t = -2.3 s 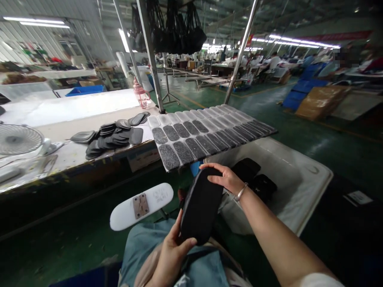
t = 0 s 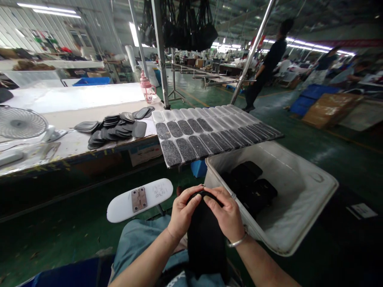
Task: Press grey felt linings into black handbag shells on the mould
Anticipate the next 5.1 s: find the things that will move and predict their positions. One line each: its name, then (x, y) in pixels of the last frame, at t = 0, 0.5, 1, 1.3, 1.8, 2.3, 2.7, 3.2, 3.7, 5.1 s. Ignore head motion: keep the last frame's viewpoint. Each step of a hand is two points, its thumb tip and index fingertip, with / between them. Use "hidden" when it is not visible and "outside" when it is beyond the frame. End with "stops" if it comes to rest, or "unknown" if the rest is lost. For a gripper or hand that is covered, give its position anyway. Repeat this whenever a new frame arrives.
black handbag shell: (206, 234) (203, 231) (204, 226) (204, 228) (199, 221) (204, 221) (201, 222) (194, 221) (199, 222) (202, 219)
left hand: (199, 196)/(203, 189) (192, 191)/(198, 187) (190, 203)/(190, 192) (187, 197)/(191, 192) (194, 187)/(195, 185) (190, 185)/(190, 183) (180, 203)/(183, 197) (179, 203)/(181, 197) (193, 260)/(194, 206) (193, 196)/(193, 187)
right hand: (207, 199)/(203, 189) (209, 207)/(208, 195) (214, 204)/(214, 194) (212, 203)/(212, 194) (208, 219)/(210, 200) (222, 229)/(218, 215) (221, 222)/(214, 214) (202, 243)/(208, 209) (214, 232)/(199, 206) (212, 193)/(211, 183)

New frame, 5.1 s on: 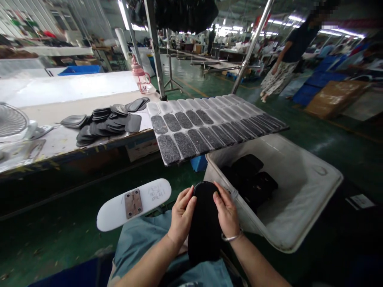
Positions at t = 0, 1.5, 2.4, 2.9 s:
black handbag shell: (205, 223) (204, 230) (207, 230) (217, 215)
left hand: (194, 198)/(194, 187) (204, 194)/(207, 190) (206, 190)/(211, 189) (189, 246)/(195, 224)
right hand: (216, 195)/(214, 183) (208, 196)/(207, 191) (214, 196)/(210, 189) (237, 194)/(236, 191)

